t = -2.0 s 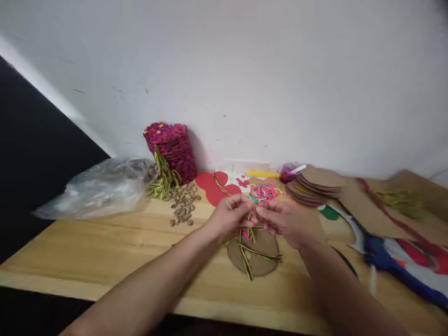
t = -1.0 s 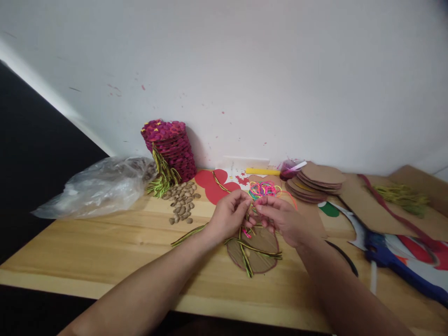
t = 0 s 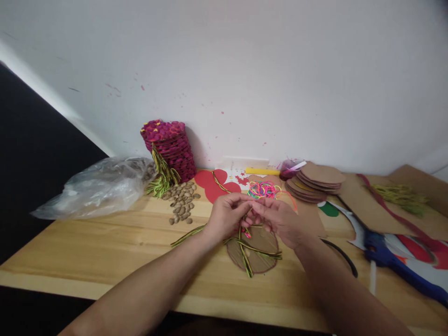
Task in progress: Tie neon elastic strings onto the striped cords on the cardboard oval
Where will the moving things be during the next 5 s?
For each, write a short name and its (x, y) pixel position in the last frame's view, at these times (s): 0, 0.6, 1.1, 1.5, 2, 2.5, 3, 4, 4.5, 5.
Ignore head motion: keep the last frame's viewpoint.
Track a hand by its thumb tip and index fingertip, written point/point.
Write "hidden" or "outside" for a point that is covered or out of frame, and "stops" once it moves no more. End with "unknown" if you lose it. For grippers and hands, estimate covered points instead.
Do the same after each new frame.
neon yellow elastic string: hidden (250, 200) (247, 199) (247, 201) (247, 199) (249, 199) (259, 199) (259, 199) (258, 200) (253, 198)
left hand: (257, 202)/(258, 202) (256, 200)/(250, 204) (247, 191)/(242, 200) (228, 181)/(228, 192) (232, 185)/(232, 196) (246, 193)/(243, 201) (265, 213)/(258, 215) (258, 203)/(254, 205) (260, 207)/(254, 208) (250, 197)/(245, 198)
right hand: (253, 204)/(252, 212) (253, 205)/(256, 211) (251, 205)/(253, 213) (253, 205)/(257, 209) (259, 198)/(260, 203) (247, 210)/(249, 214) (265, 193)/(266, 197) (254, 201)/(253, 202) (263, 196)/(265, 199) (259, 198)/(262, 201)

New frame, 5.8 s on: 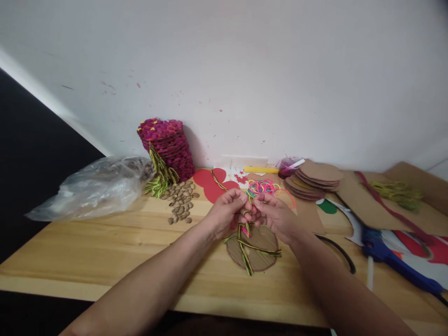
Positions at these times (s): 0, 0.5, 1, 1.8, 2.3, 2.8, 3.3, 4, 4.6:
left hand: (250, 196)/(245, 202) (256, 204)/(248, 213) (255, 200)/(254, 208) (252, 207)/(256, 199) (248, 204)/(251, 194) (246, 206)/(253, 195) (253, 204)/(249, 200) (251, 200)/(250, 203) (253, 197)/(248, 200)
right hand: (253, 202)/(256, 205) (253, 203)/(256, 204) (253, 199)/(256, 202) (252, 200)/(254, 203) (249, 205)/(247, 204) (254, 205)/(251, 209) (254, 204)/(257, 209) stops

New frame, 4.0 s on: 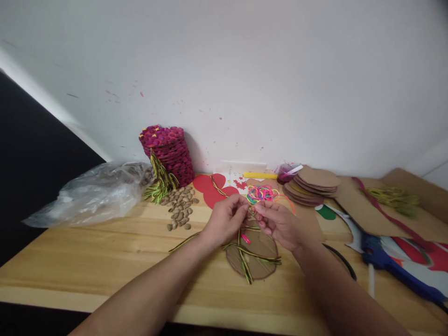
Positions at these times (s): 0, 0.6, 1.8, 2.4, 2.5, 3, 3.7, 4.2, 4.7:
yellow and black striped cord bundle: (251, 214) (247, 215) (244, 224) (243, 219) (240, 218) (242, 220) (246, 222) (245, 232) (243, 223)
left hand: (250, 205)/(249, 209) (252, 203)/(247, 206) (248, 197)/(247, 206) (253, 208)/(248, 212) (250, 203)/(245, 207) (248, 200)/(243, 207) (254, 204)/(250, 214) (261, 222)/(256, 225) (254, 207)/(248, 209)
right hand: (255, 206)/(259, 212) (253, 209)/(256, 214) (254, 213)/(252, 216) (261, 202)/(261, 206) (261, 202)/(261, 205) (254, 212)/(256, 216) (256, 206)/(259, 210) (266, 196)/(267, 201) (246, 216)/(243, 223)

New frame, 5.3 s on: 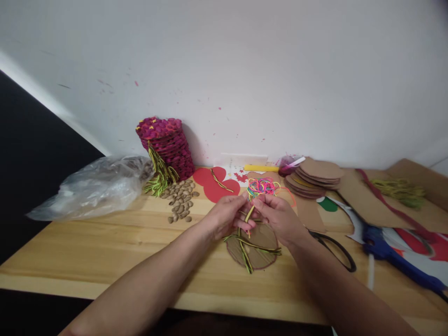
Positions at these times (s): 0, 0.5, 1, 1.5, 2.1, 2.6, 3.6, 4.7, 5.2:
yellow and black striped cord bundle: (250, 213) (264, 199) (255, 204) (255, 203) (274, 191) (263, 199) (249, 212) (253, 209) (253, 209)
neon yellow elastic string: (251, 196) (258, 193) (253, 188) (252, 196) (266, 207) (262, 206) (251, 193) (254, 198) (255, 199)
left hand: (250, 191)/(254, 208) (260, 206)/(257, 217) (250, 190)/(257, 197) (260, 203)/(262, 215) (245, 192)/(245, 187) (259, 203)/(259, 220) (245, 190)/(254, 202) (257, 202)/(262, 209) (253, 198)/(260, 210)
right hand: (252, 200)/(255, 207) (272, 185)/(273, 191) (258, 194)/(260, 198) (258, 195)/(259, 201) (279, 181)/(281, 186) (273, 187)/(278, 191) (254, 198)/(254, 201) (258, 194)/(261, 198) (260, 193)/(261, 197)

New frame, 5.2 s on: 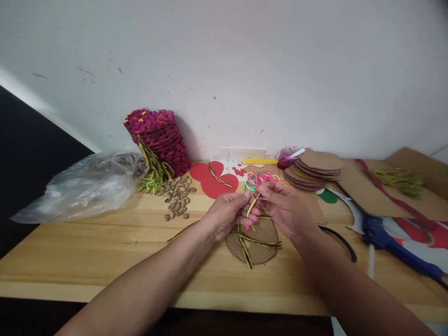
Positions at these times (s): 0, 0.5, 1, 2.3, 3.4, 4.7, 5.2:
yellow and black striped cord bundle: (253, 204) (252, 204) (251, 206) (247, 209) (237, 194) (236, 193) (240, 194)
left hand: (252, 192)/(259, 205) (246, 187)/(252, 184) (252, 191)/(260, 204) (251, 197)/(256, 200) (231, 176)/(234, 174) (232, 176)/(234, 174) (236, 177)/(238, 178)
right hand: (260, 188)/(261, 192) (254, 192)/(257, 194) (258, 187)/(260, 193) (263, 181)/(264, 183) (248, 207)/(244, 209) (243, 200)/(243, 205) (239, 204)/(243, 207)

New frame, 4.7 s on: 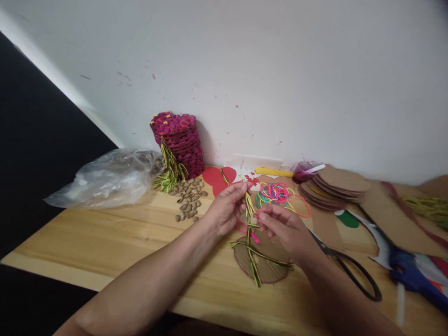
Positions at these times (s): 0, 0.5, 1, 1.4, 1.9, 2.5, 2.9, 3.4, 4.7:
left hand: (247, 186)/(250, 185) (252, 188)/(253, 189) (249, 188)/(252, 188) (245, 187)/(249, 187) (246, 187)/(249, 186) (245, 185)/(246, 188) (247, 186)/(247, 192) stops
right hand: (258, 213)/(256, 218) (253, 217)/(256, 220) (259, 216)/(260, 219) (261, 215)/(263, 215) (257, 215)/(261, 216) (260, 213)/(263, 217) (267, 206)/(270, 212) (265, 208)/(267, 204) (267, 209)/(270, 212)

